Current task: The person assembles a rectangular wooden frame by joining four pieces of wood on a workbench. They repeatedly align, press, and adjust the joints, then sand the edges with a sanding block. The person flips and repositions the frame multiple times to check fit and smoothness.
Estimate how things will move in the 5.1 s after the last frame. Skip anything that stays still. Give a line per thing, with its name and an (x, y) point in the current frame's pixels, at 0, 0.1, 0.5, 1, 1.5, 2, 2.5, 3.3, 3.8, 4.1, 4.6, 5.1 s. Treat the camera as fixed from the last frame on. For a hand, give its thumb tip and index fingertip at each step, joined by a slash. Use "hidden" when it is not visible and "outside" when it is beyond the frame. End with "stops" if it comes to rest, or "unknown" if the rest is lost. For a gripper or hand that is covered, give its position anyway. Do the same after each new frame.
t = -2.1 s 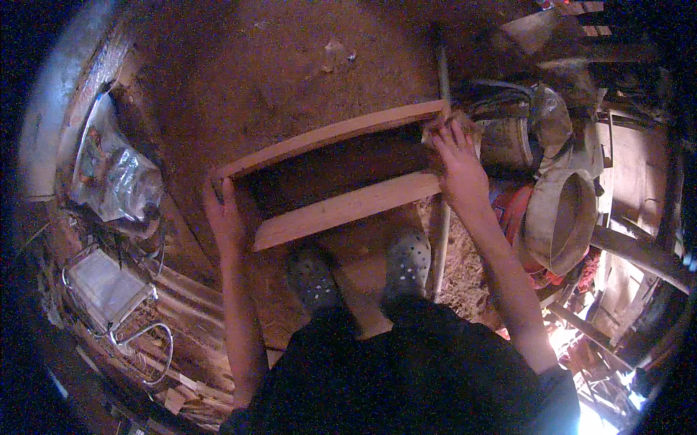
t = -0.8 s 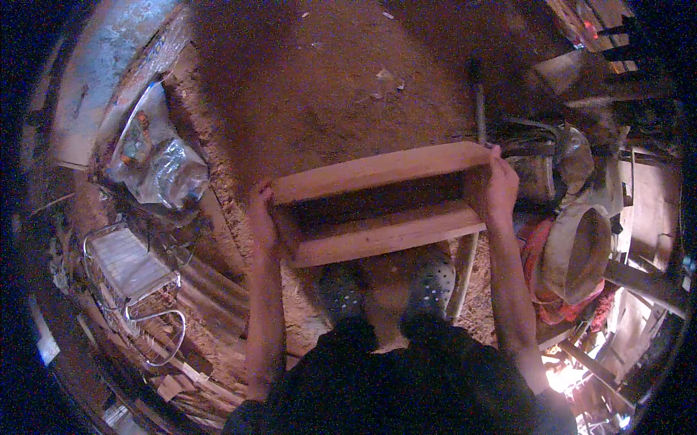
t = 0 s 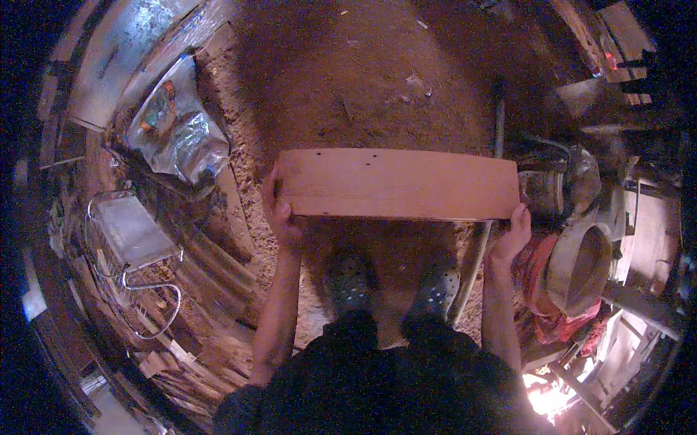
rectangular wooden frame: (396, 187) (398, 190) (397, 179) (386, 181) (391, 180) (408, 183) (409, 184) (409, 182) (409, 184) (406, 184) (410, 184) (412, 183)
folded piece of sandpaper: (518, 184) (519, 186) (525, 196) (368, 176) (328, 174) (507, 185) (396, 174) (482, 165) (516, 182) (515, 170) (515, 190) (511, 166)
left hand: (287, 204)/(279, 171) (291, 217)/(280, 181) (291, 209)/(278, 170) (289, 214)/(260, 187) (280, 215)/(257, 188) (301, 160)/(290, 136) (292, 161)/(291, 149) (286, 159)/(291, 150) (286, 159)/(290, 151) unknown
right hand: (518, 204)/(513, 199) (517, 200)/(516, 197) (511, 198)/(518, 188) (372, 231)/(353, 195) (331, 220)/(318, 188) (491, 206)/(503, 181) (381, 222)/(382, 191) (475, 182)/(484, 162) (523, 175)/(493, 175) (529, 173)/(497, 173) (527, 179)/(499, 179) (483, 189)/(492, 170)

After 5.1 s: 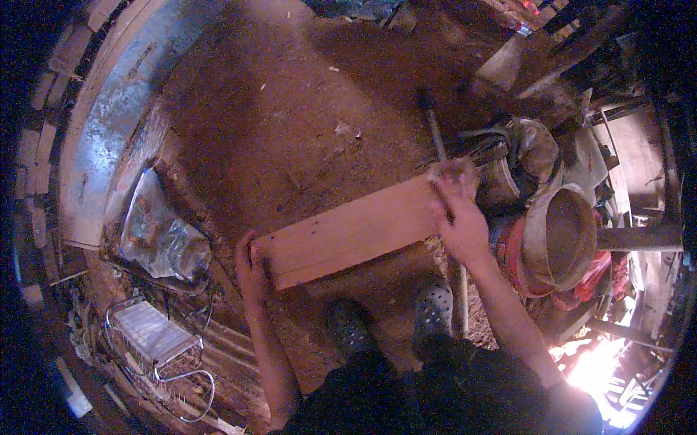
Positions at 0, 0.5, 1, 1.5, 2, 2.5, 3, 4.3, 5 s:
rectangular wooden frame: (363, 228) (356, 227) (357, 228) (353, 229) stops
folded piece of sandpaper: (451, 174) (349, 230) (286, 246) (252, 269) (246, 270) (248, 277) (246, 265) (252, 261) (248, 241)
left hand: (253, 245)/(249, 233) (372, 276)/(353, 239) (338, 264)/(310, 234) (264, 273)/(254, 257) (224, 282)/(243, 263) (224, 280)/(242, 263) (221, 277)/(239, 261) (249, 265)/(265, 258) (250, 258)/(263, 254)
right hand: (430, 208)/(434, 185) (385, 258)/(375, 234) (439, 175)/(438, 154) (437, 178)/(434, 160) (437, 177)/(433, 161) (438, 177)/(434, 162) (439, 177)/(435, 161) (440, 173)/(438, 159) (442, 171)/(442, 155)

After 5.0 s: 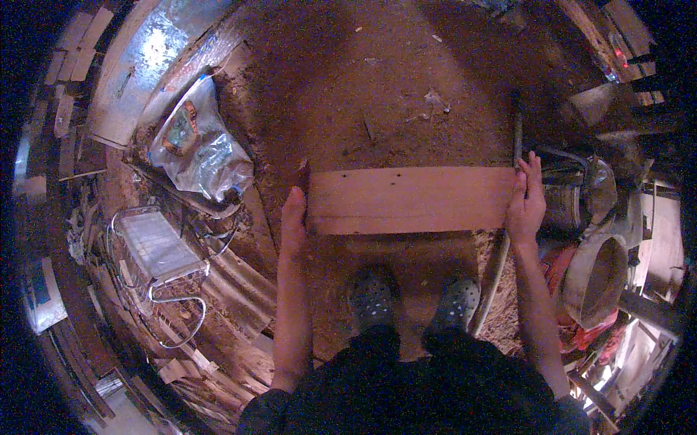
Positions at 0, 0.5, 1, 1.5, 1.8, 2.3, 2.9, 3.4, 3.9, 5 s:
rectangular wooden frame: (418, 200) (417, 204) (421, 201) (421, 201) (433, 202) (428, 205) (429, 203) (429, 201) (425, 203) (421, 198)
folded piece of sandpaper: (302, 177) (302, 235) (361, 267) (330, 180) (323, 161) (483, 169) (513, 199) (522, 194) (540, 206) (372, 248)
left hand: (299, 195)/(312, 195) (307, 253)/(313, 250) (367, 291)/(368, 267) (335, 192)/(325, 169) (323, 170)/(313, 174) (484, 174)/(473, 176) (511, 233)/(518, 206) (311, 171)/(298, 158) (288, 176)/(307, 166) (282, 175)/(316, 164)
right hand: (522, 175)/(524, 160) (521, 176)/(524, 161) (496, 226)/(497, 197) (442, 257)/(441, 229) (541, 191)/(545, 178) (548, 210)/(547, 202) (556, 229)/(555, 205) (509, 205)/(527, 184) (533, 215)/(529, 209) (382, 241)/(377, 240)

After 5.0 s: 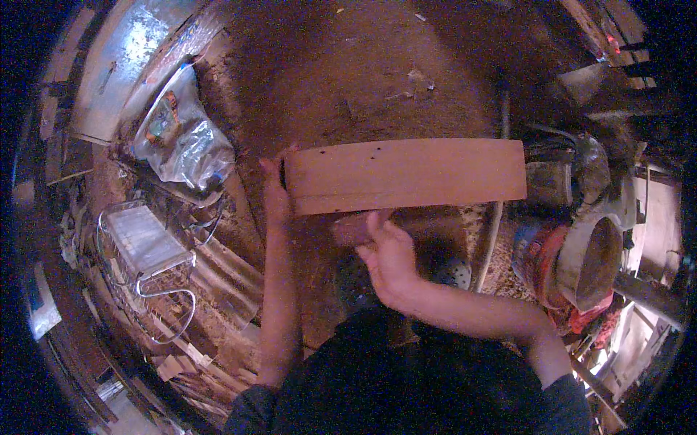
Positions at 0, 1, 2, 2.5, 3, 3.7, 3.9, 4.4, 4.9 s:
folded piece of sandpaper: (355, 228) (465, 164) (418, 190) (440, 183) (436, 171) (357, 186) (459, 169) (445, 174) (490, 181)
left hand: (261, 157)/(296, 146) (270, 163)/(297, 153) (308, 158)/(292, 142) (459, 367)/(496, 345) (356, 197)/(348, 159) (251, 184)/(281, 157) (256, 177)/(278, 160) (268, 171)/(279, 162) (272, 172)/(278, 165)
right hand: (365, 221)/(361, 221) (453, 188)/(471, 155) (423, 216)/(429, 179) (445, 203)/(449, 168) (429, 197)/(437, 159) (357, 219)/(355, 182) (446, 193)/(456, 160) (439, 199)/(454, 162) (479, 196)/(500, 165)

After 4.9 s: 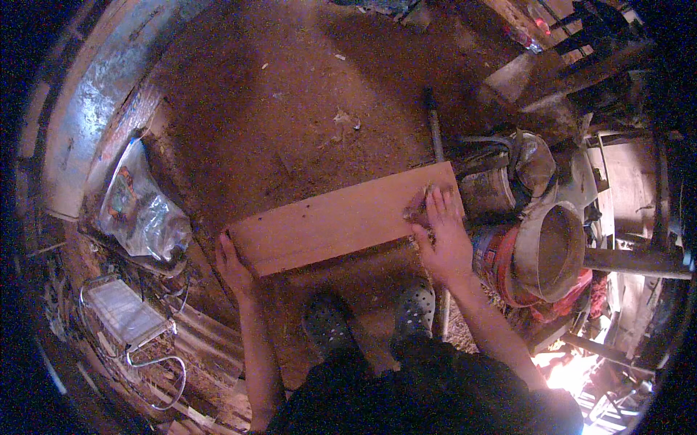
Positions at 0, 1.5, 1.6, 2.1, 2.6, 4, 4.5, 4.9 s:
folded piece of sandpaper: (426, 207) (365, 210) (332, 218) (246, 267) (391, 264) (475, 215) (458, 155) (465, 170)
left hand: (224, 239)/(230, 229) (227, 236)/(232, 233) (225, 238)/(232, 233) (204, 270)/(215, 244) (222, 271)/(226, 220) (248, 235)/(227, 211) (230, 226)/(233, 218) (229, 237)/(248, 232)
right hand: (418, 224)/(433, 189) (360, 243)/(365, 201) (330, 250)/(332, 209) (261, 301)/(246, 268) (391, 281)/(383, 257) (478, 215)/(481, 215) (455, 158)/(455, 165) (459, 173)/(460, 180)

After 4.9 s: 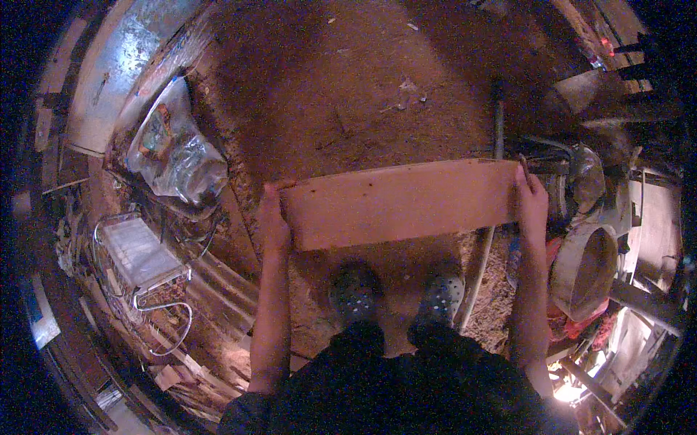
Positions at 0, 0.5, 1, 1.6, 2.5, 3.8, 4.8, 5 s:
rectangular wooden frame: (400, 204) (404, 226) (405, 239) (401, 198) (398, 196) (401, 206) stops
folded piece of sandpaper: (523, 167) (523, 205) (515, 225) (514, 195) (430, 159) (322, 259) (500, 166) (498, 158)
left hand: (270, 187)/(291, 185) (296, 239)/(290, 234) (309, 252)/(288, 247) (308, 208)/(289, 205) (282, 235)/(279, 234) (283, 180)/(281, 175) (298, 166)/(299, 166) (298, 166)/(300, 167)
right hand: (518, 170)/(515, 177) (519, 203)/(516, 206) (497, 234)/(512, 219) (497, 197)/(510, 190) (431, 176)/(427, 156) (333, 283)/(316, 263) (494, 183)/(502, 162) (495, 177)/(502, 155)

